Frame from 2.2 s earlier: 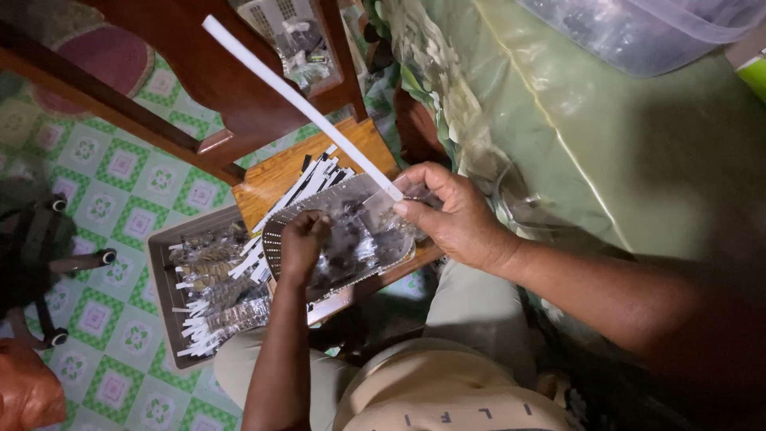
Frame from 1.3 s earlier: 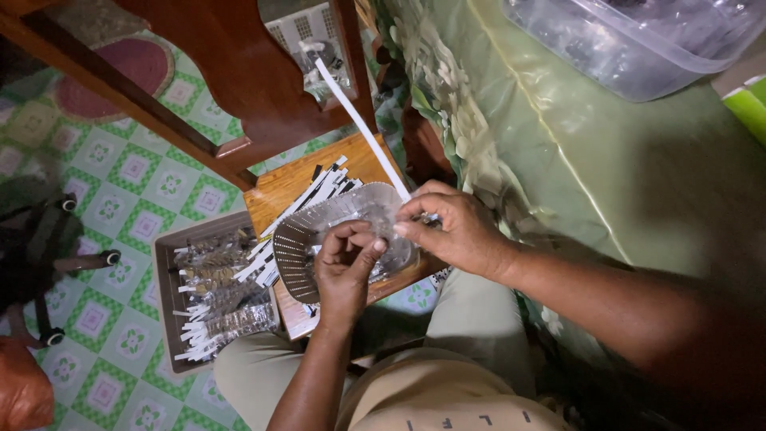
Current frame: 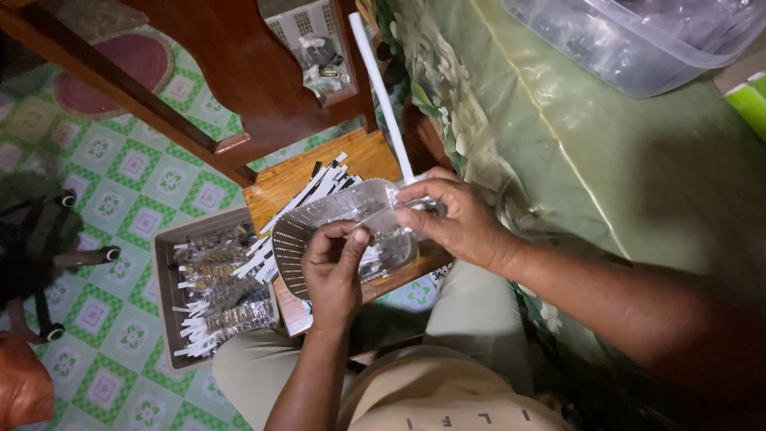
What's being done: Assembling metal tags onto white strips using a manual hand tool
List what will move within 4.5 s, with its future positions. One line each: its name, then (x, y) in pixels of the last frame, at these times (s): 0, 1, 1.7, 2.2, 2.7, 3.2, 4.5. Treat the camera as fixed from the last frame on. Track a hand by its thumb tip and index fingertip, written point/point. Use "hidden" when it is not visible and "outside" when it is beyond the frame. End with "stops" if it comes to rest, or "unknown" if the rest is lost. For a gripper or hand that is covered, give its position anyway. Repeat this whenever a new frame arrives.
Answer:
long white strip with attached packets: (385, 105) (422, 86) (343, 101) (325, 115) (307, 124) (301, 130) (313, 157)
small clear plastic packet: (382, 223) (400, 206) (384, 222) (364, 236) (386, 223) (389, 225) (396, 231)
left hand: (363, 231)/(359, 227) (388, 249)/(312, 198) (379, 231)/(373, 229) (353, 233)/(351, 230) (377, 206)/(373, 203) (379, 205)/(374, 210) (387, 208)/(376, 220)
right hand: (395, 213)/(397, 197) (422, 192)/(418, 189) (396, 221)/(393, 217) (402, 216)/(390, 175) (397, 223)/(385, 188) (398, 228)/(383, 190) (403, 223)/(399, 216)

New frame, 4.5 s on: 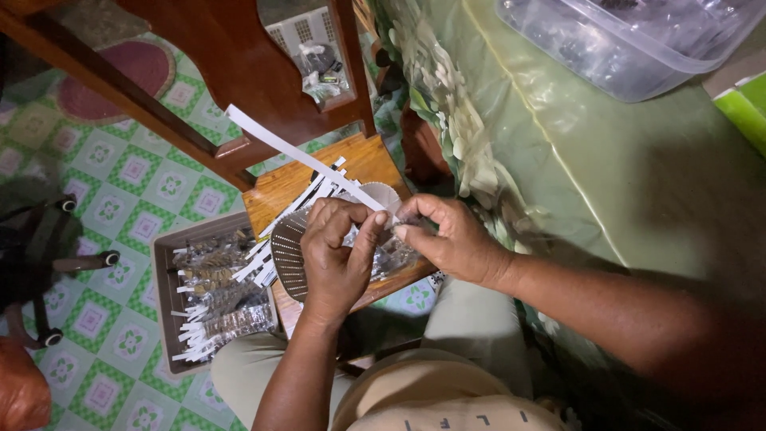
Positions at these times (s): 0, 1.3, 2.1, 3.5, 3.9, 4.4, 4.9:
long white strip with attached packets: (311, 163) (311, 149) (310, 153) (284, 205) (278, 208) (276, 213) (287, 220)
metal hand stapler: hidden hidden hidden (313, 228) (327, 230) (331, 232) (339, 235)
left hand: (383, 213)/(373, 225) (222, 248)/(226, 250) (291, 298)/(290, 298) (341, 241)/(330, 225) (361, 238)/(351, 224) (361, 240)/(352, 225) (366, 243)/(358, 232)
right hand: (400, 228)/(396, 221) (400, 224)/(397, 214) (400, 224)/(397, 216) (394, 236)/(399, 229) (390, 240)/(393, 236) (391, 242)/(394, 235) (384, 252)/(386, 223)

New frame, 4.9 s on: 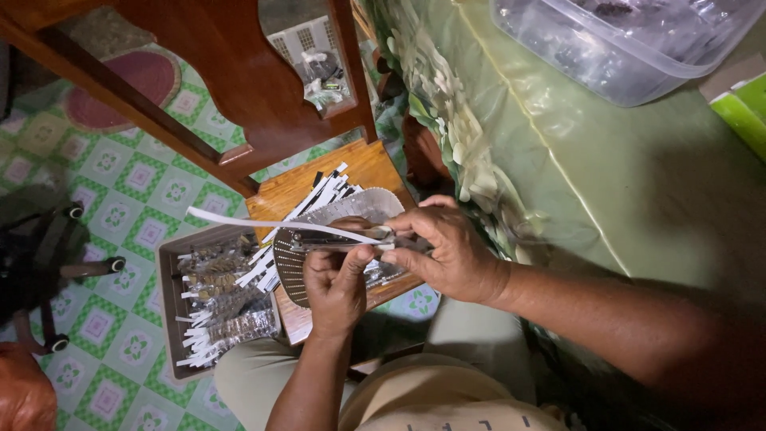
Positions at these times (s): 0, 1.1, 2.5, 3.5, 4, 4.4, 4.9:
long white strip with attached packets: (290, 225) (315, 169) (321, 163) (325, 146) (331, 145) (345, 138) (366, 113)
small clear plastic packet: hidden hidden hidden hidden (364, 244) (369, 257) (393, 255)
metal hand stapler: (341, 239) (223, 259) hidden hidden hidden hidden hidden
left hand: (367, 247)/(359, 237) (236, 256)/(236, 254) (271, 253)/(265, 251) (369, 243)/(367, 235) (362, 244)/(359, 237) (356, 253)/(354, 244) (369, 269)/(373, 260)
right hand: (385, 256)/(387, 227) (397, 234)/(392, 213) (405, 226)/(401, 210) (408, 219)/(402, 204) (408, 217)/(404, 199) (410, 216)/(402, 176) (404, 228)/(385, 219)

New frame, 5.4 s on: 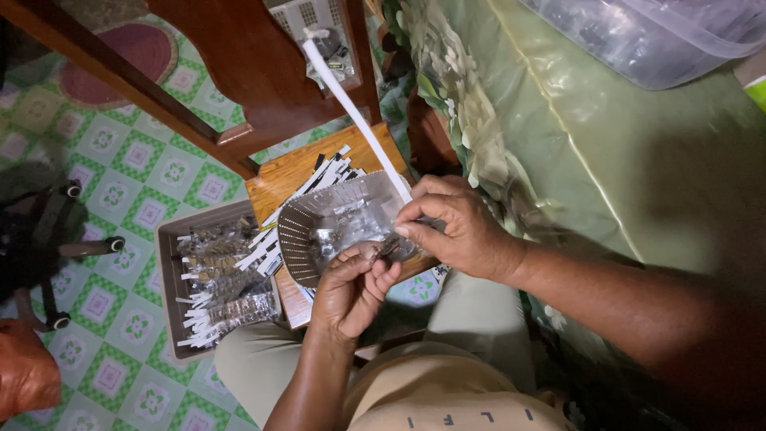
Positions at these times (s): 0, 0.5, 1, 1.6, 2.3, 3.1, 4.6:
long white strip with attached packets: (360, 121) (356, 122) (332, 143) (310, 167) (302, 180) (311, 186) (320, 165)
small clear plastic packet: (394, 244) (384, 232) (386, 272) (385, 233) (387, 230) (394, 230) hidden
left hand: (372, 261)/(372, 252) (378, 245)/(368, 229) (367, 272)/(372, 278) (377, 222)/(375, 220) (373, 211)/(370, 221) (385, 212)/(380, 225) (242, 217)/(241, 220)
right hand: (397, 226)/(397, 225) (398, 227)/(398, 226) (408, 232)/(396, 187) (399, 234)/(389, 206) (401, 232)/(392, 211) (405, 218)/(403, 211) (408, 215)/(408, 210)

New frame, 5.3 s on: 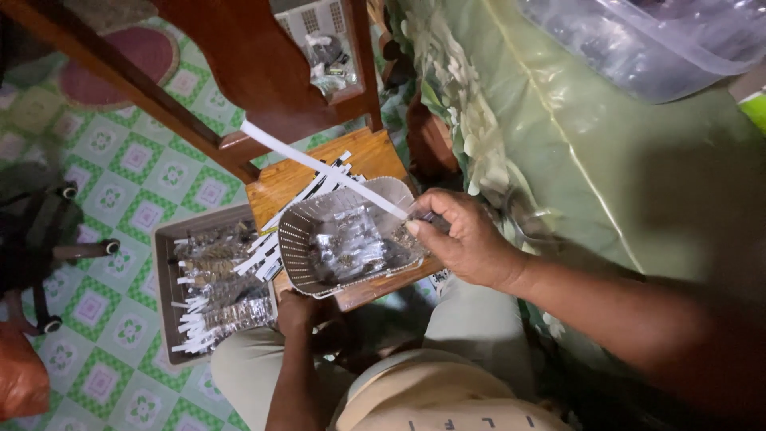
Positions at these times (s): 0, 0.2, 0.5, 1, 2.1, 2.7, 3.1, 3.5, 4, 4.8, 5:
long white strip with attached packets: (326, 170) (324, 170) (323, 173) (314, 187) (298, 215) (310, 241) (300, 221) (332, 173) (339, 158) (347, 146) (348, 148)
metal hand stapler: hidden hidden (191, 254) (305, 217) (338, 225) (348, 239) (340, 232) (273, 231) (264, 285) hidden hidden
left hand: (319, 293)/(295, 299) (297, 287)/(286, 292) (199, 251)/(190, 253) (325, 230)/(321, 208) (367, 233)/(357, 221) (376, 249)/(372, 241) (367, 239)/(360, 230) (292, 238)/(283, 236) (292, 280)/(285, 293) (255, 245)/(249, 243) (363, 234)/(367, 220)
right hand: (409, 222)/(410, 219) (411, 222)/(410, 218) (410, 221)/(406, 217) (408, 226)/(407, 225) (397, 244)/(399, 226) (395, 256)/(395, 231) (398, 251)/(390, 223) (403, 233)/(399, 210) (406, 223)/(405, 204) (411, 214)/(411, 196) (411, 215)/(410, 196)

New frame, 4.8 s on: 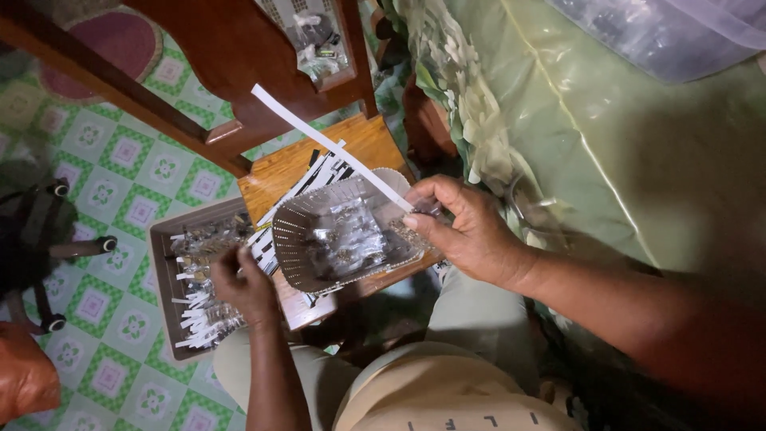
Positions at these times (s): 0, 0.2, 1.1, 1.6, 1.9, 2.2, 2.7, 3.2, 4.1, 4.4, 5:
small clear plastic packet: hidden hidden hidden hidden hidden (360, 223) (357, 225) (360, 235) (366, 242) (350, 248) (386, 226)
left hand: (247, 248)/(241, 246) (359, 231)/(363, 217) (375, 230)/(375, 216) (365, 220)/(362, 212) (365, 214)/(362, 214) (354, 208)/(352, 209) (346, 219)/(341, 213) (344, 230)/(345, 220) (349, 238)/(346, 225) (337, 243)/(332, 240) (371, 212)/(368, 201)
right hand: (406, 218)/(407, 199) (407, 219)/(405, 198) (409, 217)/(406, 200) (409, 217)/(405, 199) (409, 216)/(405, 199) (410, 216)/(405, 198) (408, 217)/(404, 197) (409, 211)/(397, 175) (411, 212)/(400, 175) (412, 215)/(407, 172) (403, 226)/(398, 198)

